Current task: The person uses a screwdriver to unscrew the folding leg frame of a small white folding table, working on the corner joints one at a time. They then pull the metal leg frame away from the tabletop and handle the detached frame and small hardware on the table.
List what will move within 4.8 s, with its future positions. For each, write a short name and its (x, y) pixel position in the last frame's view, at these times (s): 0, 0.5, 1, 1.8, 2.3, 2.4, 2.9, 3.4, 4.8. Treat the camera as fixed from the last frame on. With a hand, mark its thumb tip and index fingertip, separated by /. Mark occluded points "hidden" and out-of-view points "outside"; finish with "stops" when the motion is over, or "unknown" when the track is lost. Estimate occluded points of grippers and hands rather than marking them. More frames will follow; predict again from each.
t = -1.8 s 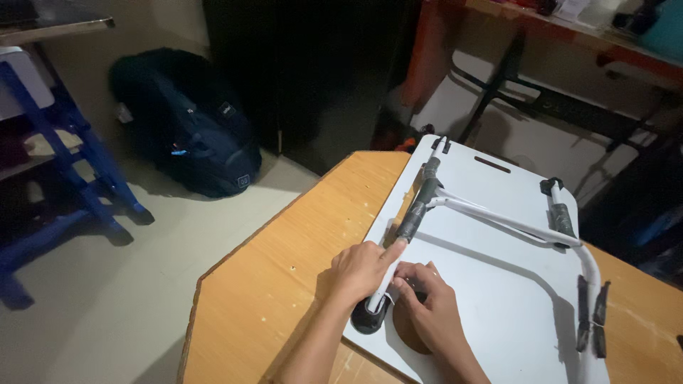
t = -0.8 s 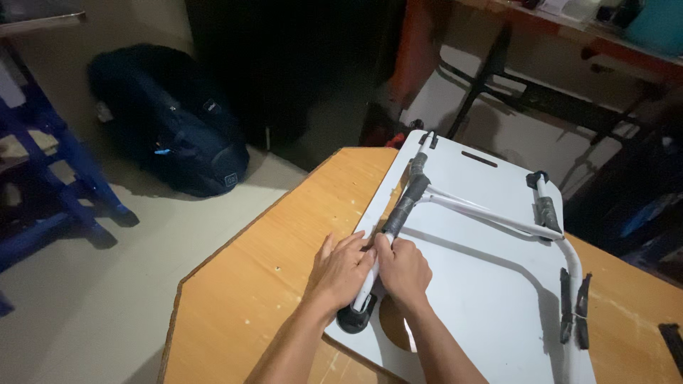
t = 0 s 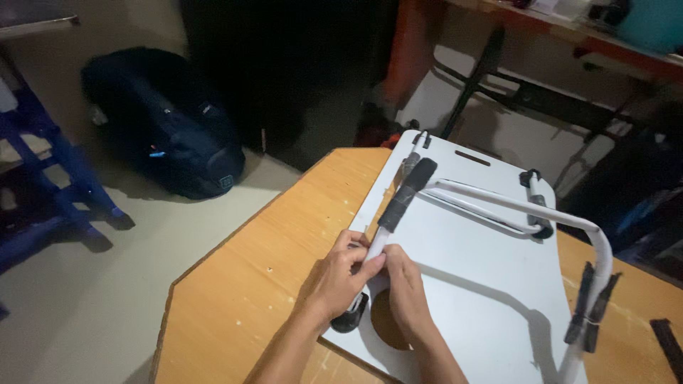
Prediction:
white U-shaped metal leg frame: (512, 204) (519, 202) (502, 205) (501, 207) (479, 217) (476, 219) (466, 233) (486, 219) (497, 218)
left hand: (383, 257)/(374, 268) (376, 253)/(374, 281) (381, 248)/(370, 280) (375, 246)/(381, 260) (385, 251)/(374, 261) (382, 252)/(369, 265) (381, 244)/(365, 261) (366, 232)/(368, 231) (367, 253)/(371, 234)
right hand: (393, 250)/(373, 259) (350, 328)/(377, 261) (348, 328)/(378, 268) (367, 279)/(378, 267) (363, 283)/(375, 287) (362, 283)/(374, 289) (380, 287)/(381, 273) (371, 242)/(375, 246) (386, 224)/(381, 240)

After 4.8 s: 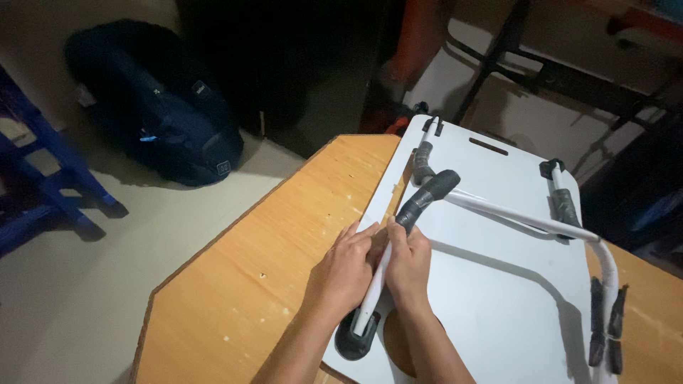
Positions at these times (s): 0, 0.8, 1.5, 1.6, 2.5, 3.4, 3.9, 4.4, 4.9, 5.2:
white U-shaped metal leg frame: (516, 215) (497, 212) (453, 224) (450, 223) (475, 230) (541, 213) (580, 213) (584, 211) (573, 206) (563, 190)
white folding tabletop: (476, 254) (476, 254) (476, 254) (476, 254) (476, 254) (471, 256) (475, 271) (484, 278) stops
left hand: (372, 251)/(376, 229) (349, 287)/(351, 281) (296, 295)/(292, 296) (290, 299)/(288, 302) (343, 274)/(335, 275) (399, 240)/(391, 264) (398, 289)/(386, 270) (405, 300)/(382, 260) (407, 300)/(389, 265) (406, 300)/(391, 266)
right hand: (393, 219)/(387, 237) (375, 222)/(381, 250) (374, 252)/(372, 267) (373, 253)/(370, 268) (374, 278)/(378, 279) (339, 333)/(364, 284) (405, 269)/(402, 248) (409, 205)/(417, 244) (427, 205)/(433, 247) (432, 184)/(436, 226)

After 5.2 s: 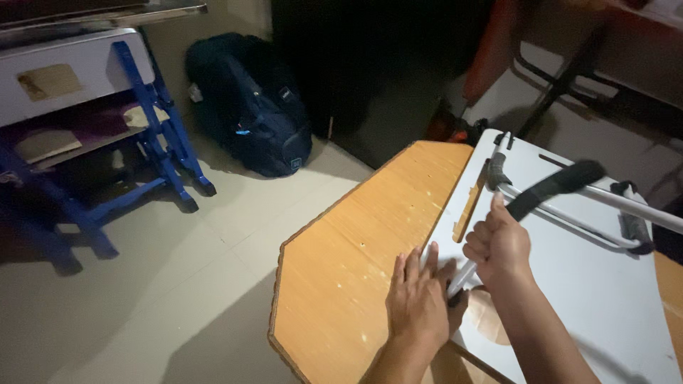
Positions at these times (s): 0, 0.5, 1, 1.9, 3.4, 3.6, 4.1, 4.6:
white U-shaped metal leg frame: (635, 207) outside outside outside (628, 298) stops
left hand: (465, 293)/(451, 262) (457, 287)/(439, 254) (449, 291)/(436, 244) (513, 269)/(528, 281) (471, 307)/(462, 279) (521, 355)/(520, 326) (548, 383)/(537, 371) outside
right hand: (500, 192)/(501, 229) outside (576, 178)/(573, 224) outside outside outside outside outside

